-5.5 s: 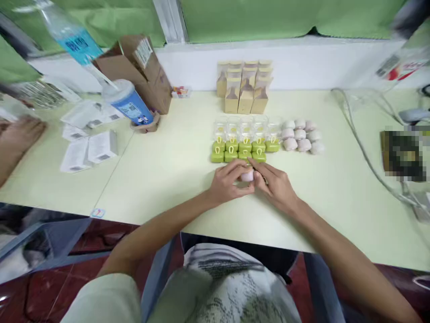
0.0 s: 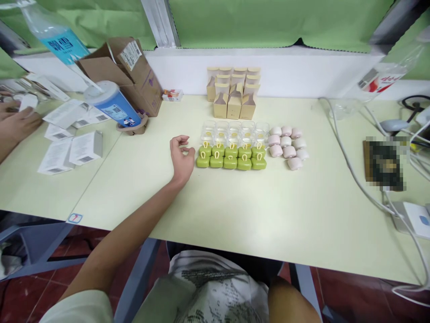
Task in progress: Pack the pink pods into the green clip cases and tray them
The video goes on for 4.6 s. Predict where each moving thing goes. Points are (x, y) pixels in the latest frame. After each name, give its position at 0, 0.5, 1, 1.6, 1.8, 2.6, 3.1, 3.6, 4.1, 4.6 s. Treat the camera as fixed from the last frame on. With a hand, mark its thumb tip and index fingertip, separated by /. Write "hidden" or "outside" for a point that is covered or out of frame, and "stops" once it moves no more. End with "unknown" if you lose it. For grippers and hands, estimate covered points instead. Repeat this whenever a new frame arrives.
left hand: (191, 151)/(187, 140) (192, 150)/(186, 140) (191, 147)/(185, 140) (237, 217)/(265, 210) (232, 219)/(260, 219) (219, 218)/(232, 220) (217, 207)/(221, 215) (208, 220)/(212, 234) (207, 231)/(209, 240) (199, 225)/(202, 228)

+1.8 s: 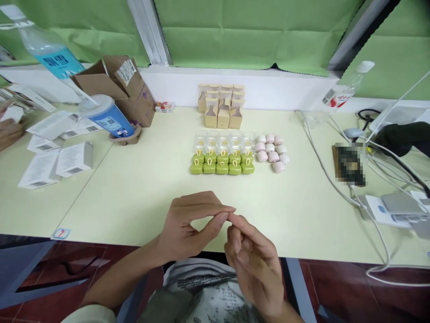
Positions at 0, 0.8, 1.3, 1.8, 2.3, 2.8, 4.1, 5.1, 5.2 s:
green clip case: (248, 169) (248, 169) (248, 169) (248, 169) (248, 169) (248, 169) (248, 181) (253, 189) (253, 189)
green clip case: (210, 158) (210, 158) (210, 158) (210, 158) (210, 158) (210, 158) (210, 158) (212, 160) (216, 149)
green clip case: (247, 158) (247, 158) (247, 158) (247, 158) (247, 158) (247, 158) (248, 168) hidden hidden
green clip case: (210, 169) (210, 169) (210, 169) (210, 169) (210, 169) (210, 169) (209, 180) (209, 193) (209, 193)
green clip case: (198, 158) (198, 158) (198, 158) (198, 158) (198, 158) (198, 158) (199, 169) (197, 181) (197, 181)
green clip case: (196, 169) (196, 169) (196, 169) (196, 169) (196, 169) (196, 169) (196, 179) (194, 192) (194, 192)
green clip case: (235, 169) (235, 169) (235, 169) (235, 169) (235, 169) (235, 169) (236, 180) (239, 195) (239, 195)
left hand: (226, 215)/(248, 211) (215, 217)/(226, 216) (212, 208)/(216, 214) (205, 219)/(209, 231) (205, 228)/(206, 236) (197, 224)/(200, 226) (203, 177)/(206, 165) (216, 166)/(222, 154) (220, 164)/(224, 140)
right hand: (240, 252)/(232, 217) (233, 242)/(227, 216) (228, 243)/(221, 214) (223, 263)/(217, 229) (235, 268)/(225, 223) (245, 224)/(252, 232) (236, 183)/(236, 170) (230, 167)/(226, 161) (229, 156)/(224, 152)

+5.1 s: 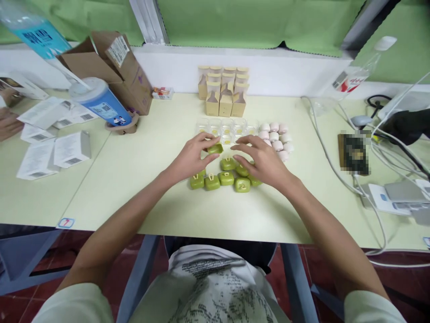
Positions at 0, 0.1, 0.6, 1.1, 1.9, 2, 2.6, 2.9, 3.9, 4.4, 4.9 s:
green clip case: (215, 149) (220, 136) (224, 137) (228, 137) (228, 144) (229, 143) (207, 151) (204, 150) (199, 150) stops
green clip case: hidden hidden hidden (257, 162) (257, 162) (257, 162) (257, 162) (257, 162) (262, 140) (256, 139) (251, 131)
left hand: (219, 155)/(225, 143) (224, 152)/(228, 127) (226, 148)/(229, 142) (236, 151)/(235, 133) (231, 154)/(235, 132) (231, 155)/(236, 132) (201, 155)/(206, 150) (198, 154)/(201, 149) (205, 130)/(204, 127) (206, 128)/(203, 124) (202, 130)/(203, 130)
right hand: (234, 156)/(229, 150) (233, 144)/(227, 141) (231, 138)/(228, 147) (232, 139)/(230, 143) (236, 148)/(235, 149) (235, 149)/(234, 149) (279, 168)/(285, 166) (268, 160)/(260, 155) (273, 141)/(267, 141) (266, 141)/(261, 141) (254, 138)/(253, 133)

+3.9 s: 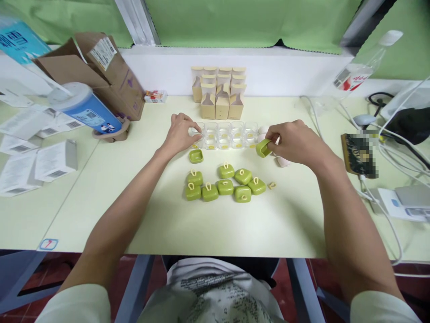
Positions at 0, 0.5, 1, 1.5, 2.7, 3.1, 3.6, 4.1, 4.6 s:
green clip case: (263, 148) (257, 148) (251, 140) (240, 139) (219, 155) (214, 163) (213, 162) (211, 155) (211, 156)
left hand: (201, 136)/(200, 132) (202, 133)/(199, 129) (198, 135)/(198, 135) (236, 153)/(236, 127) (216, 160)/(223, 149) (209, 164)/(208, 157) (193, 157)/(192, 162) (195, 157)/(194, 156) (198, 156)/(195, 154)
right hand: (274, 147)/(268, 146) (267, 147)/(261, 147) (254, 144)/(252, 139) (232, 138)/(241, 134) (273, 155)/(269, 159) (245, 154)/(238, 160) (211, 165)/(217, 167) (209, 163)/(215, 163) (212, 164)/(212, 159)

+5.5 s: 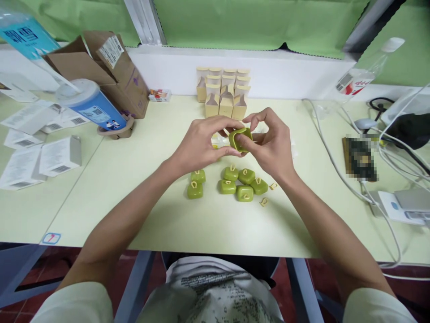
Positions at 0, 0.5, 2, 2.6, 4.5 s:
green clip case: (241, 139) (240, 139) (234, 157) stops
green clip case: (247, 177) (247, 177) (255, 162) (245, 130) (234, 140)
left hand: (251, 153)/(246, 131) (247, 149)/(251, 128) (237, 159)/(231, 162) (249, 144)/(241, 119) (237, 154)/(230, 135)
right hand: (235, 133)/(238, 121) (237, 138)/(234, 122) (252, 167)/(248, 161) (258, 121)/(255, 124) (274, 166)/(284, 164)

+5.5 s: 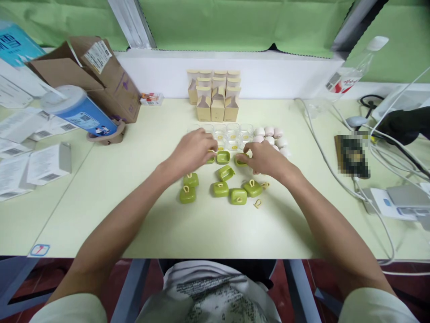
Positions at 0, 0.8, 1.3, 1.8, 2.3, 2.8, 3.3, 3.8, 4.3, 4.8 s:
green clip case: hidden (195, 156) (196, 160) (192, 160) (188, 161) hidden hidden hidden hidden hidden
green clip case: (241, 159) (234, 156) (231, 157) (234, 164) (239, 159) hidden hidden hidden hidden hidden
left hand: (212, 155)/(212, 155) (193, 163)/(187, 161) (188, 155)/(197, 160) unknown
right hand: (237, 157)/(243, 156) (232, 159)/(234, 153) (239, 154)/(223, 157) (234, 156)/(224, 161) (244, 150)/(235, 153) (234, 161)/(227, 164) (228, 165)/(227, 163) (222, 165)/(222, 168) (224, 160)/(223, 163) (222, 159)/(223, 161)

